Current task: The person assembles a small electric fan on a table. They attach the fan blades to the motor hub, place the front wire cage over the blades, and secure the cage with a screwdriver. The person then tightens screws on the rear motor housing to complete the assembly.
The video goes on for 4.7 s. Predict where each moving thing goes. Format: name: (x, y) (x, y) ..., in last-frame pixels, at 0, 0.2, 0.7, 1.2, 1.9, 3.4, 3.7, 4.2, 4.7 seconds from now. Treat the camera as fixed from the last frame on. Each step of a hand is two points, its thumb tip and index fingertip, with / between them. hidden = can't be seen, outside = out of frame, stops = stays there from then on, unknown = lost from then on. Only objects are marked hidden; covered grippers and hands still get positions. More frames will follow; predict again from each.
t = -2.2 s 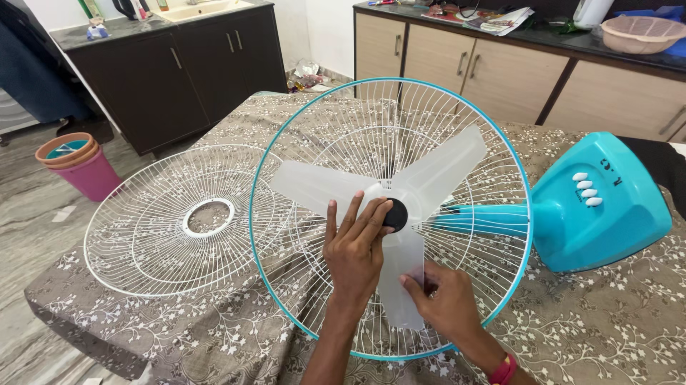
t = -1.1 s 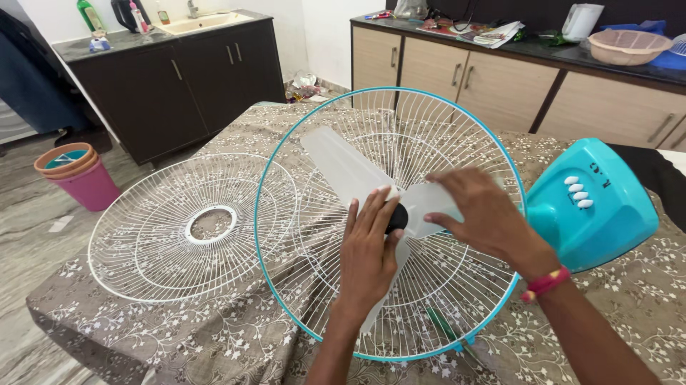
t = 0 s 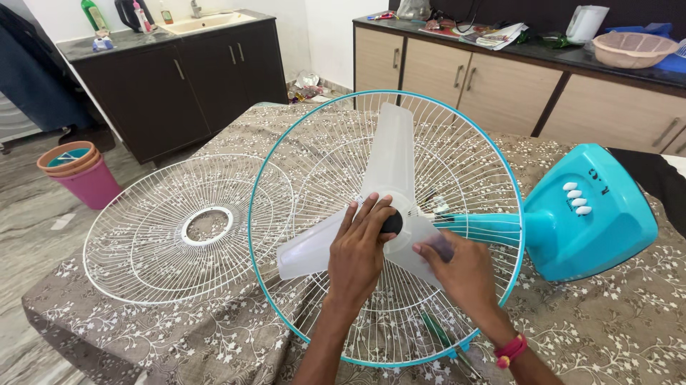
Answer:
left hand: (387, 229)/(391, 210) (389, 231)/(391, 210) (389, 229)/(392, 209) (390, 232)/(395, 212) (389, 235)/(404, 220) (389, 231)/(390, 213) (389, 231)/(392, 215) (369, 247)/(370, 227) (231, 253)/(229, 250)
right hand: (415, 246)/(424, 246) (415, 250)/(422, 248) (411, 263)/(415, 260) (400, 281)/(409, 263) (423, 243)/(428, 246) (417, 274)/(417, 269) (399, 285)/(399, 284) (382, 300)/(393, 311) (382, 382)/(384, 350)

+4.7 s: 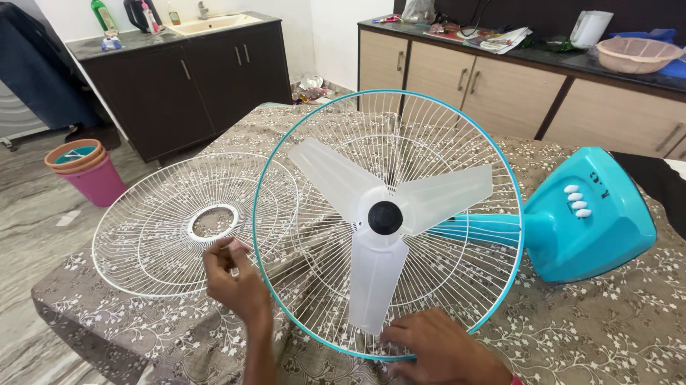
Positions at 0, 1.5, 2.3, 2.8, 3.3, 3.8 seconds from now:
white wire front cage: (210, 222) (244, 187) (163, 170) (255, 177) (414, 199) (400, 200)
left hand: (239, 247)/(238, 244) (211, 269)/(215, 264) (205, 278)/(213, 273) (200, 283)/(205, 275) (255, 261)/(274, 251) (284, 237)/(270, 233)
right hand: (387, 374)/(389, 344) (383, 345)/(391, 332) (426, 266)/(435, 230) (463, 260)/(464, 211) (544, 221)/(573, 183) (518, 211)/(548, 186)

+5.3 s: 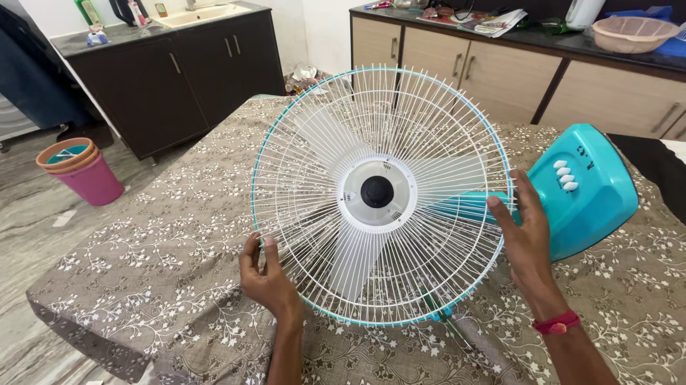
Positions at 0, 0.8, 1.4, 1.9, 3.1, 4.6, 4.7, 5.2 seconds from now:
left hand: (270, 243)/(258, 237) (273, 238)/(254, 229) (277, 241)/(268, 232) (275, 231)/(246, 219) (289, 136)/(264, 149) (358, 90)/(332, 72) (358, 94)/(330, 70) (290, 152)/(249, 153)
right hand: (491, 199)/(514, 172) (495, 199)/(510, 175) (505, 202)/(517, 179) (513, 194)/(495, 188) (517, 194)/(492, 191) (511, 194)/(509, 174) (511, 194)/(510, 176) (514, 192)/(500, 211)

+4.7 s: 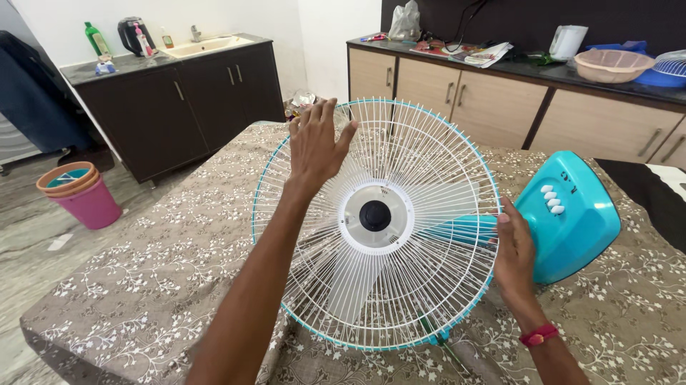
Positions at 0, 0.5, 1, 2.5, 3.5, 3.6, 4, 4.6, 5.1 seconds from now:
translucent three-blade fan rotor: (375, 216) (375, 216) (375, 216) (375, 216) (375, 216) (375, 216) (373, 210) (377, 176) (379, 166)
white wire front cage: (376, 218) (376, 216) (375, 218) (378, 219) (373, 217) (371, 216) (373, 210) (377, 176) (379, 166)
left hand: (357, 122)/(331, 100) (292, 176)/(252, 177) (271, 211)/(247, 221) (301, 306)/(286, 307) (319, 310)/(275, 303) (316, 306)/(272, 302) (318, 296)/(270, 292) (314, 275)/(320, 272) (396, 269)/(398, 298)
right hand: (504, 217)/(502, 199) (506, 215)/(495, 232) (508, 213)/(497, 222) (437, 289)/(448, 241) (447, 345)/(451, 339) (445, 339)/(446, 328) (448, 324)/(459, 342) (444, 270)/(443, 290) (441, 255)/(435, 272)

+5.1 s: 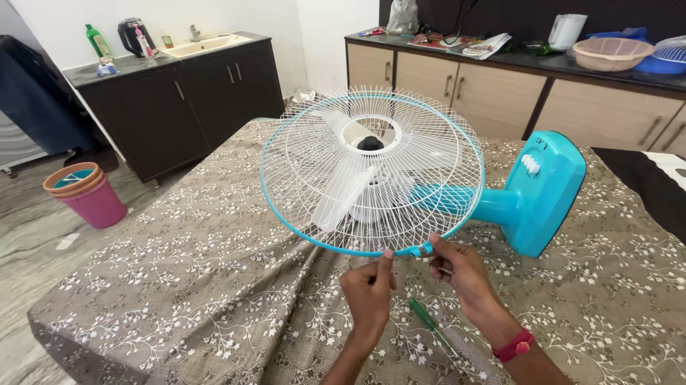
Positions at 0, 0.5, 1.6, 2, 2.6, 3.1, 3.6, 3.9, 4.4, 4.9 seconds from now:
translucent three-blade fan rotor: (371, 152) (370, 158) (370, 184) (372, 198) stops
white wire front cage: (371, 153) (370, 158) (370, 185) (372, 201) stops
green-handled screwdriver: (432, 324) (432, 324) (473, 319) (472, 219) (425, 200) (408, 207) (407, 211) (408, 208) (405, 213) (404, 206)
left hand: (390, 253)/(393, 281) (412, 270)/(404, 259) (424, 298)/(429, 269) (430, 312)/(441, 289) (405, 263)/(389, 229) (407, 262)/(389, 226) (408, 260)/(390, 224) (404, 223)/(390, 224) (404, 218)/(391, 234) (402, 218)/(390, 237)
right hand: (434, 239)/(430, 256) (432, 250)/(428, 270) (463, 324)/(441, 292) (478, 225)/(485, 199) (436, 204)/(437, 191) (430, 215)/(417, 200) (416, 231)/(398, 213) (417, 214)/(413, 194) (403, 217)/(401, 197) (404, 213)/(405, 189)

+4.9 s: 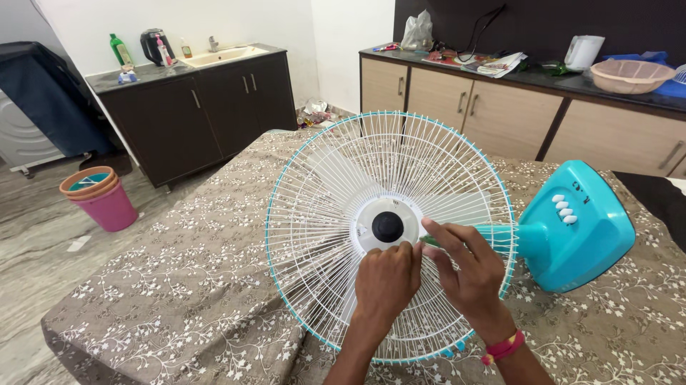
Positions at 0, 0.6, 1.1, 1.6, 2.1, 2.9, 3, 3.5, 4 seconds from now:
green-handled screwdriver: (428, 241) (423, 238) (420, 243) (455, 222) (432, 202) (420, 200) (424, 197) (427, 199) (419, 196)
left hand: (420, 247)/(407, 266) (421, 249)/(412, 231) (419, 252)/(420, 223) (421, 246)/(407, 212) (421, 243)/(404, 207) stops
right hand: (425, 244)/(427, 221) (432, 243)/(421, 224) (425, 245)/(417, 227) (460, 228)/(478, 214) (439, 201)/(441, 183) (413, 202)/(419, 176) (413, 200)/(422, 170) (416, 201)/(425, 172) (406, 201)/(418, 174)

